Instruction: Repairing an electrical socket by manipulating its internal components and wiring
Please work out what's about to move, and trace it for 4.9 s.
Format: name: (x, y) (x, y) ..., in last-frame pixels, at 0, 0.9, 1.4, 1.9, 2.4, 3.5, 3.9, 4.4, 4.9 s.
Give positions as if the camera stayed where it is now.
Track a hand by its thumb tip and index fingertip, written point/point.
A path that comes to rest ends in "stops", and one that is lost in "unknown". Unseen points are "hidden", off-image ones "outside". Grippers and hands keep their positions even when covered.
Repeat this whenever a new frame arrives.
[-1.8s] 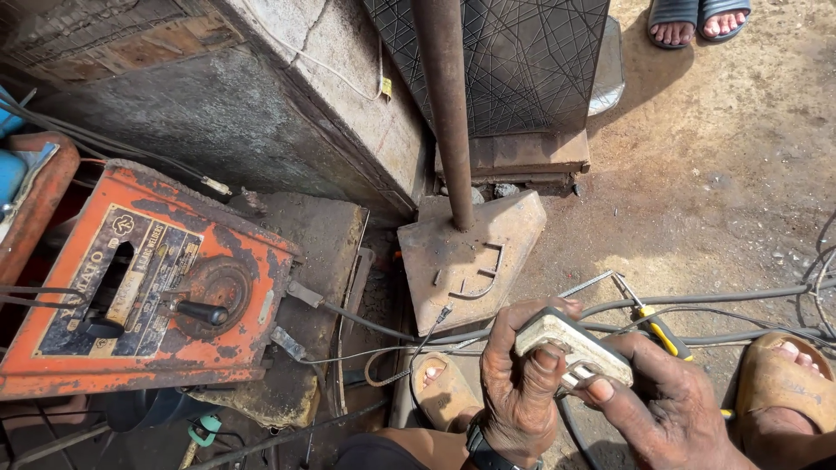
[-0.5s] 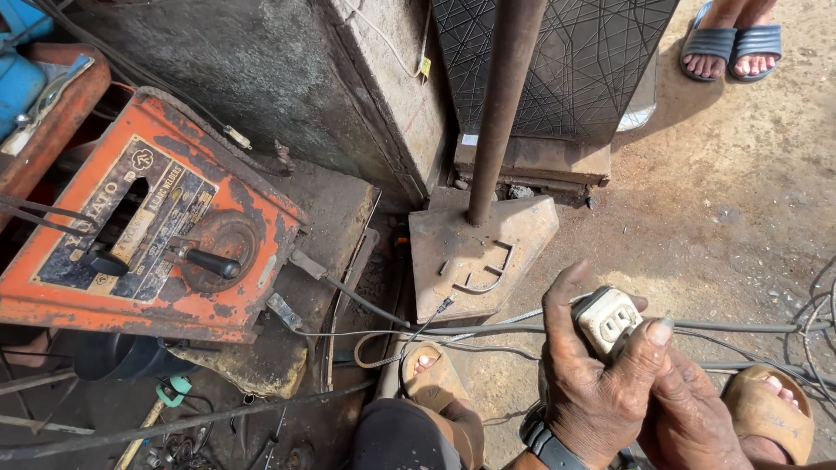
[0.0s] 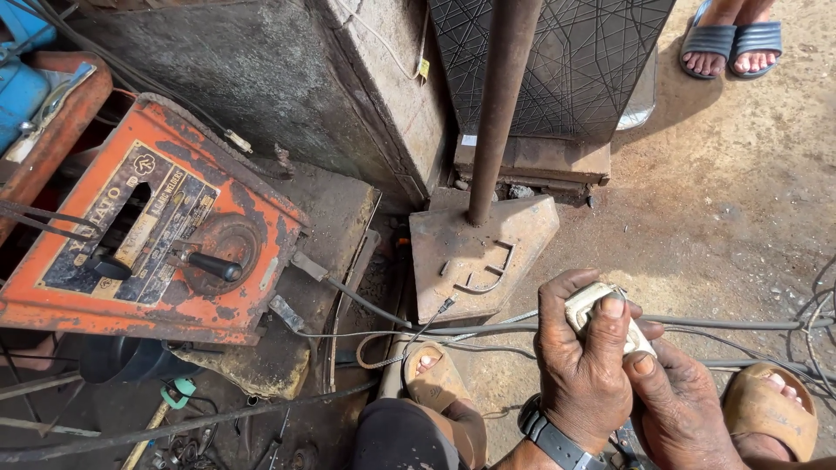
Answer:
white electrical socket: (607, 321) (609, 376) (602, 381) (599, 373) (595, 367) (633, 376) (619, 388) (608, 380) (571, 327)
left hand: (613, 302)/(598, 285) (643, 377)/(635, 353) (599, 358)/(620, 353) (579, 347)/(605, 355) (616, 381)/(613, 340) (655, 406)/(636, 376) (645, 415)/(641, 397) (609, 378)/(619, 361) (568, 312)/(588, 305)
right hand: (639, 362)/(605, 340) (639, 344)/(612, 347) (622, 348)/(599, 358) (624, 396)/(607, 329) (599, 425)/(605, 334) (658, 402)/(654, 339) (651, 437)/(627, 351) (619, 433)/(630, 332) (612, 375)/(605, 293)

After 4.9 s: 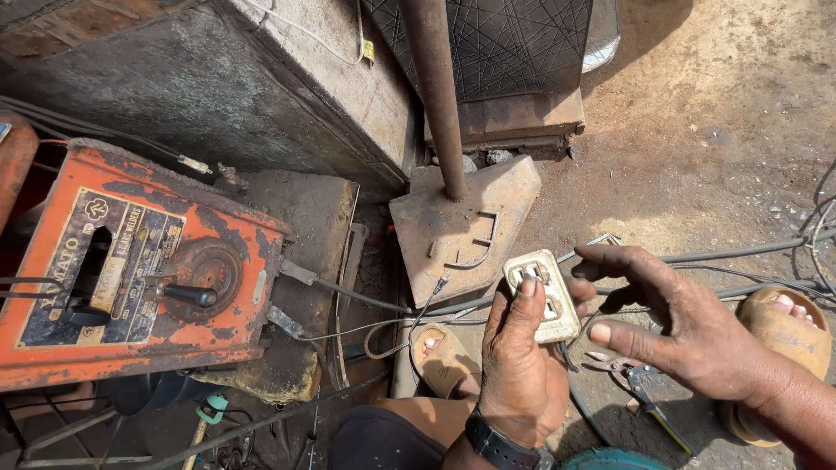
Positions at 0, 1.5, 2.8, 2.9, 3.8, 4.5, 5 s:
white electrical socket: (542, 296) (303, 282) (532, 241) (563, 255) (608, 266) (618, 271) (615, 275)
small metal screw: hidden hidden (659, 231) (681, 242) hidden (617, 263) (626, 262)
left hand: (536, 282)/(558, 270) (311, 281)/(296, 270) (543, 225)/(534, 217) (575, 236)/(563, 223) (577, 227)/(600, 223) (570, 242)/(607, 226) (560, 236)/(612, 229)
right hand: (591, 337)/(577, 254) (507, 222)/(512, 228) (670, 235)/(662, 216) (691, 243)/(684, 227) (631, 276)/(623, 277) (629, 276)/(626, 262) (648, 276)/(638, 265)

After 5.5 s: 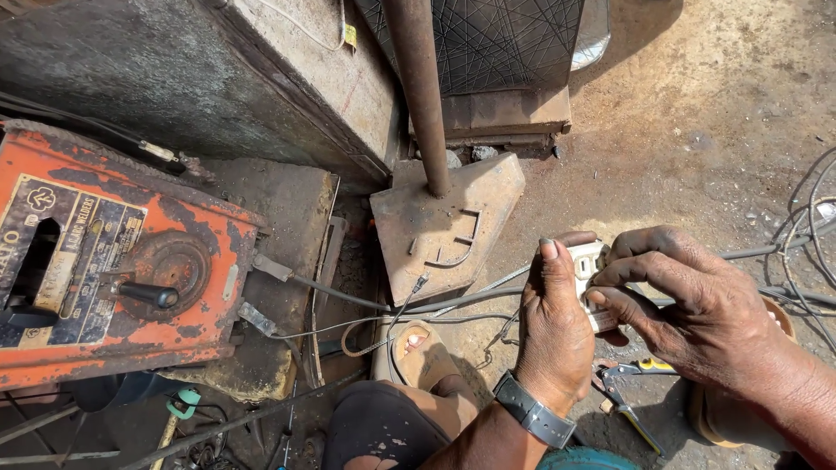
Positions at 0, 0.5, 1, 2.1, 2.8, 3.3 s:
white electrical socket: (590, 283) (597, 296) (596, 299) (591, 297) (581, 293) (574, 292)
left hand: (544, 243)/(595, 240) (552, 242)/(607, 249) (555, 245)/(607, 255) (544, 249)/(592, 258) (535, 252)/(585, 255) (527, 250)/(576, 255)
right hand: (600, 305)/(599, 283) (623, 308)/(607, 289) (617, 309)/(610, 295) (613, 342)/(587, 307) (594, 336)/(583, 296) (590, 334)/(577, 296)

